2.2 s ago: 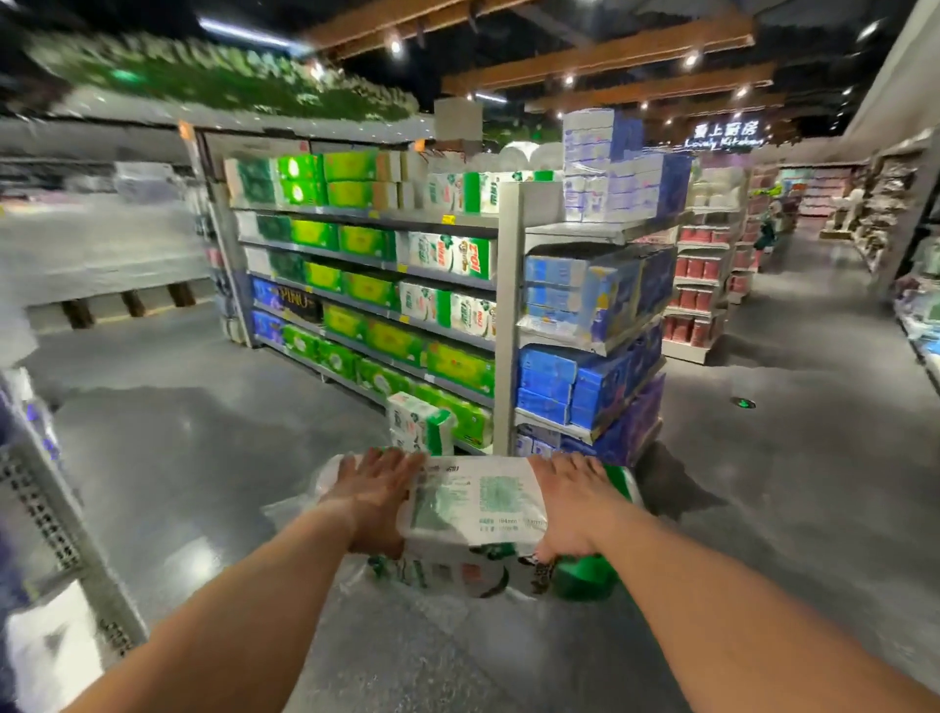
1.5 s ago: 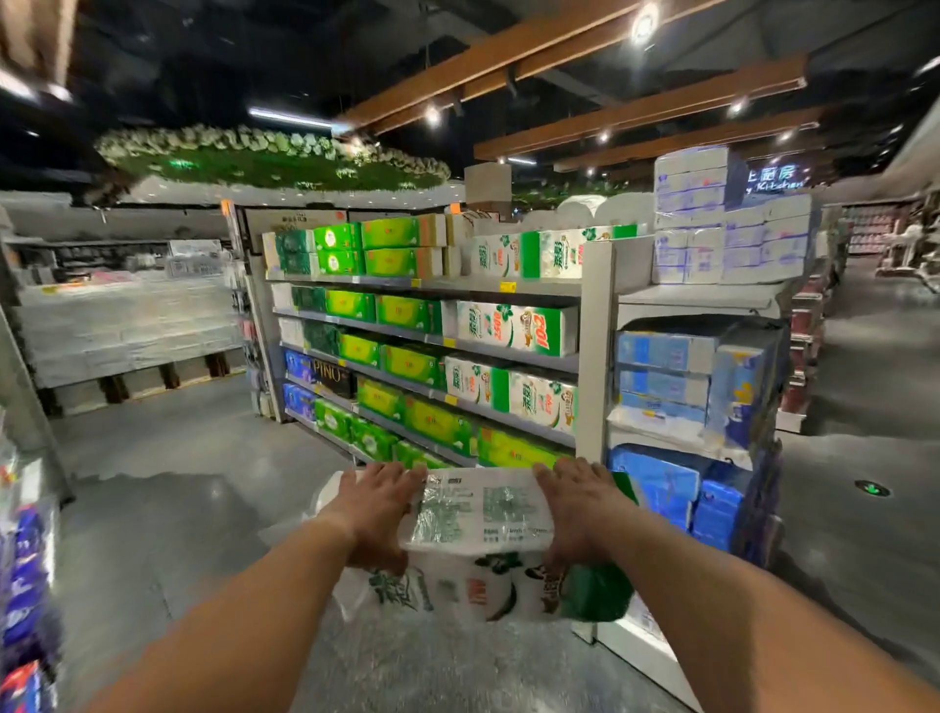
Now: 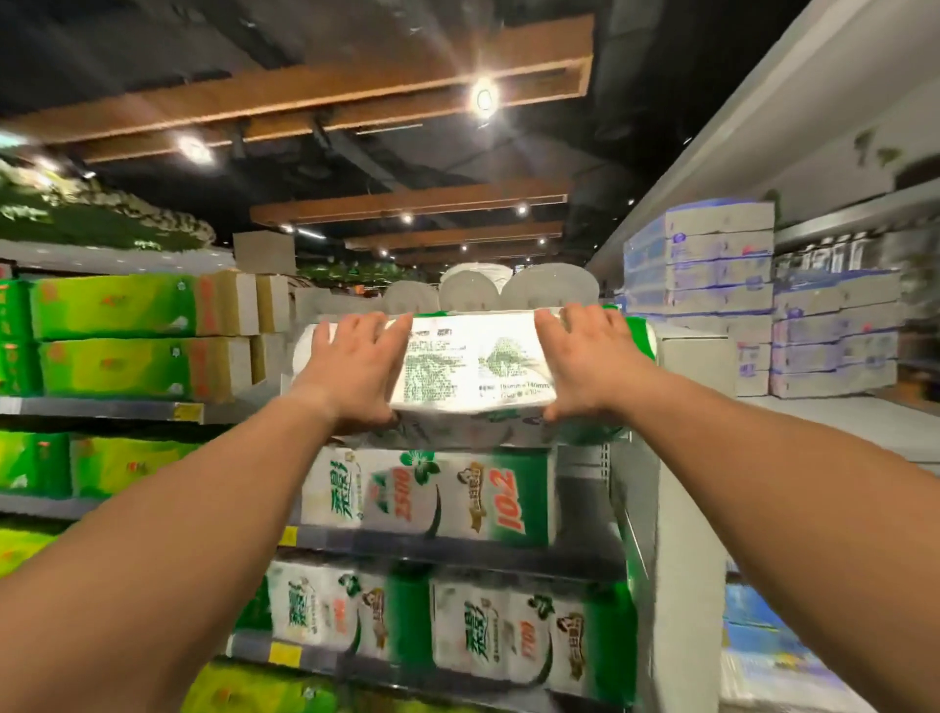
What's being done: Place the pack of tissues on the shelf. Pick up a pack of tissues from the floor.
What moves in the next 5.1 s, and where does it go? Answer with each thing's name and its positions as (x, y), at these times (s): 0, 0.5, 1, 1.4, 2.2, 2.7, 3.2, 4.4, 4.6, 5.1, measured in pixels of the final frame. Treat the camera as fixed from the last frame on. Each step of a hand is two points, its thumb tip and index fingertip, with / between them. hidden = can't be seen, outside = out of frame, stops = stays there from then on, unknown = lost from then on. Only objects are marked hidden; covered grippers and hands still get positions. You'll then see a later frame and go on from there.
white and green tissue pack: (473, 375) (507, 330) (534, 354) (537, 363) (540, 363) (528, 362) (528, 362) hidden hidden hidden
left hand: (411, 413)/(408, 309) (443, 352)/(446, 283) (483, 347)/(483, 310) (497, 366)/(492, 309) (499, 364)/(496, 304) (507, 343)/(502, 291) (567, 375)/(576, 308) unknown
right hand: (537, 417)/(540, 313) (537, 358)/(538, 286) (563, 339)/(564, 303) (584, 339)/(574, 296) (577, 341)/(574, 294) (539, 342)/(560, 292) (592, 391)/(640, 319) unknown

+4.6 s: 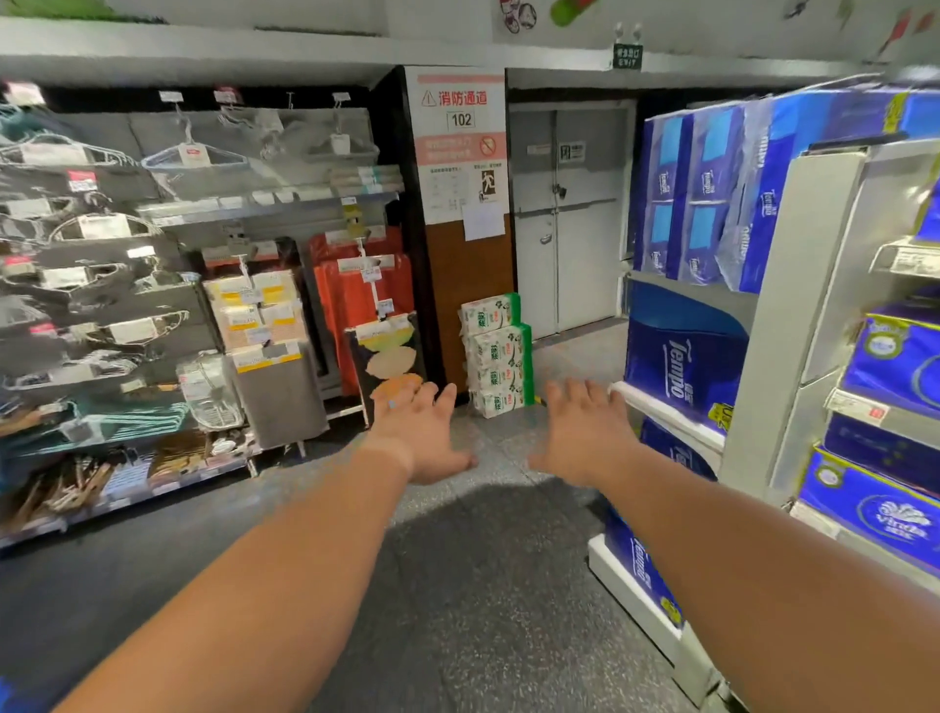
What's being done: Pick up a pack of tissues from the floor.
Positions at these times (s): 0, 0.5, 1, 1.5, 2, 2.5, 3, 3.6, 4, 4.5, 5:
white and green tissue pack: (491, 313) (491, 313) (491, 313) (491, 313) (491, 313) (491, 313) (491, 313) (491, 313) (491, 313) (488, 310) (471, 289)
left hand: (479, 454)/(451, 379) (491, 397)/(465, 355) (478, 347)/(462, 324) (495, 316)/(484, 300) (499, 294)/(488, 284) (501, 281)/(491, 273) (497, 283)/(483, 278) (489, 301)/(477, 293) (489, 310)/(478, 299) (483, 307)/(476, 295) (472, 285)/(457, 275)
right hand: (522, 450)/(551, 376) (515, 400)/(533, 355) (498, 350)/(515, 325) (509, 319)/(523, 304) (511, 292)/(520, 278) (511, 280)/(519, 270) (507, 278)/(509, 271) (501, 296)/(498, 286) (504, 304)/(493, 293) (501, 300)/(489, 291) (484, 278)/(469, 270)

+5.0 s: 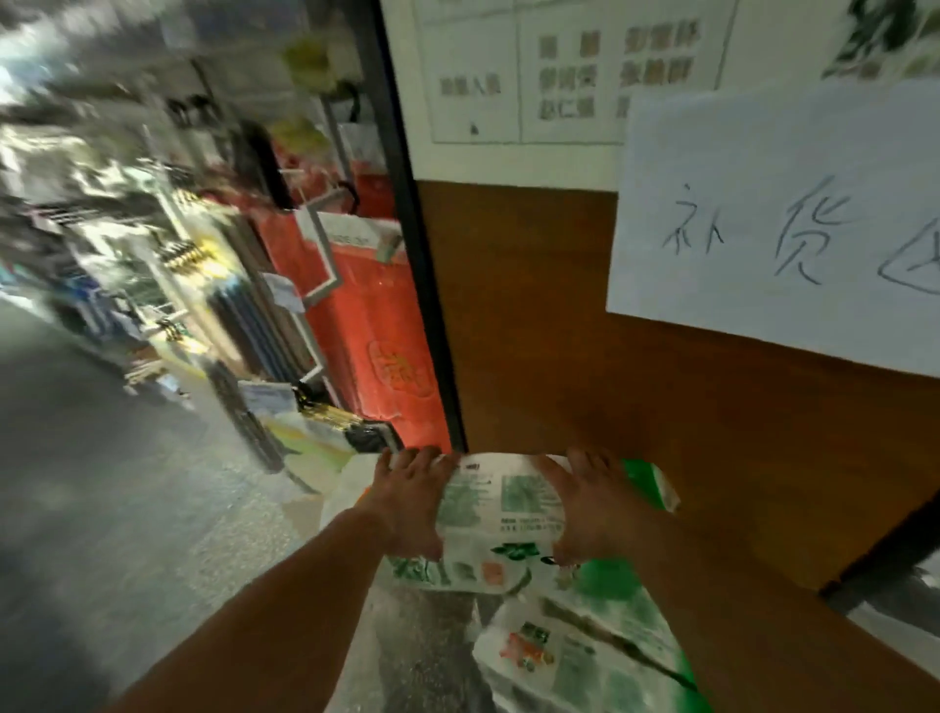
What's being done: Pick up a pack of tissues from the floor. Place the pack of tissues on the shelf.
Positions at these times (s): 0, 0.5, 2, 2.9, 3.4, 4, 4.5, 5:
white and green tissue pack: (496, 517) (94, 589) hidden hidden hidden hidden hidden hidden
left hand: (445, 547)/(455, 443) outside unknown
right hand: (543, 552)/(535, 447) (140, 600)/(86, 475) unknown

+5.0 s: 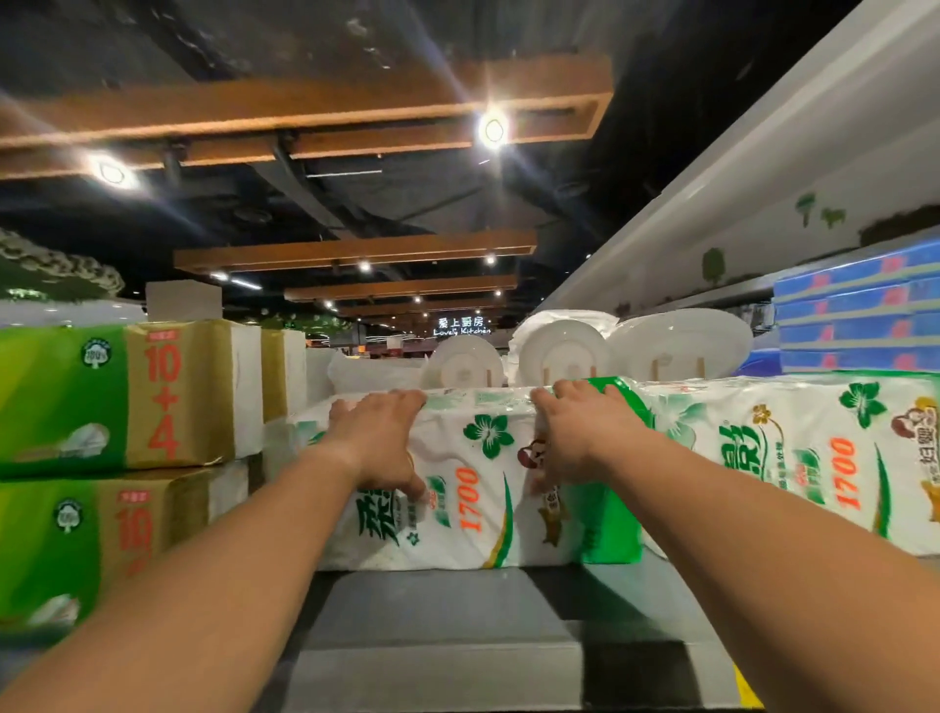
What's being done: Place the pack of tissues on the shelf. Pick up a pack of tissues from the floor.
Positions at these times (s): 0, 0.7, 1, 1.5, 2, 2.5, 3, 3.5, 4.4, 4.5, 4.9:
left hand: (428, 495)/(424, 394) (435, 496)/(431, 410) (445, 484)/(427, 373) (489, 499)/(472, 398) outside/(934, 682) unknown
right hand: (525, 483)/(532, 396) (562, 454)/(547, 387) (566, 439)/(547, 369) (564, 515)/(577, 400) outside unknown

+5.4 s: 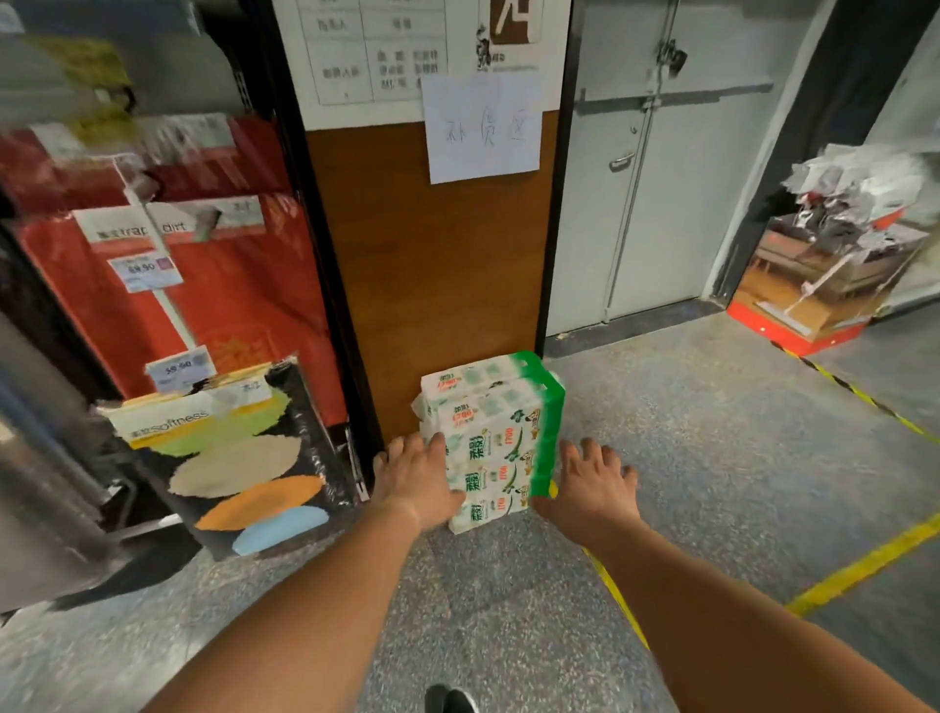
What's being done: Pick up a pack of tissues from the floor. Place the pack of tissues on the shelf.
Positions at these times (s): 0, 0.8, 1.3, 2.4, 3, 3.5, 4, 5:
white and green tissue pack: (496, 422) (496, 422) (496, 422) (391, 394) hidden hidden hidden hidden
left hand: (467, 486)/(439, 433) (497, 386)/(465, 354) (497, 426)/(474, 386) (377, 410)/(354, 355) unknown
right hand: (529, 483)/(564, 435) (523, 379)/(523, 343) (527, 410)/(507, 378) (432, 385)/(393, 348) unknown

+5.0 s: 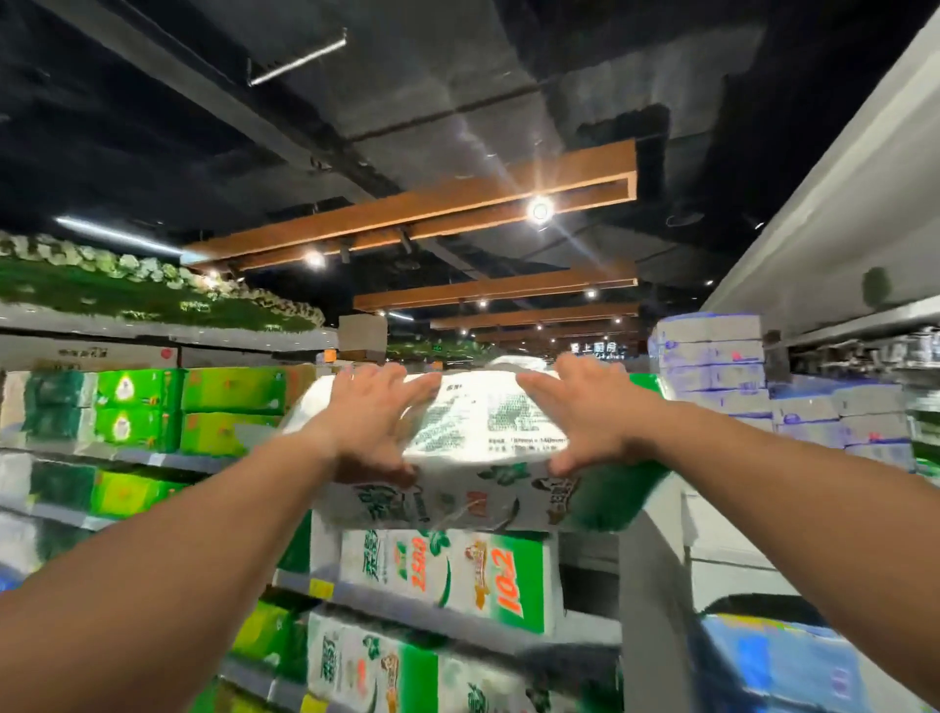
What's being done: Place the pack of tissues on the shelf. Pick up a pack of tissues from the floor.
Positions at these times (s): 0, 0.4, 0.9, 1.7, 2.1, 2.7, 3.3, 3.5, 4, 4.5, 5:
white and green tissue pack: (477, 448) (471, 370) (492, 353) (527, 361) (536, 366) (542, 367) (541, 367) (527, 365) (527, 365) hidden hidden
left hand: (421, 476)/(437, 373) (432, 397)/(441, 326) (470, 374)/(475, 320) (505, 366)/(509, 330) (524, 357)/(516, 327) (531, 355)/(522, 340) (531, 358)/(521, 327) (527, 355)/(519, 321) (554, 337)/(578, 297) (655, 319)/(745, 216) unknown
right hand: (542, 469)/(519, 371) (513, 396)/(502, 322) (526, 372)/(517, 318) (558, 364)/(553, 325) (552, 354)/(567, 327) (556, 349)/(570, 337) (557, 352)/(575, 330) (552, 345)/(564, 316) (593, 338)/(633, 306) (752, 382)/(937, 230) unknown

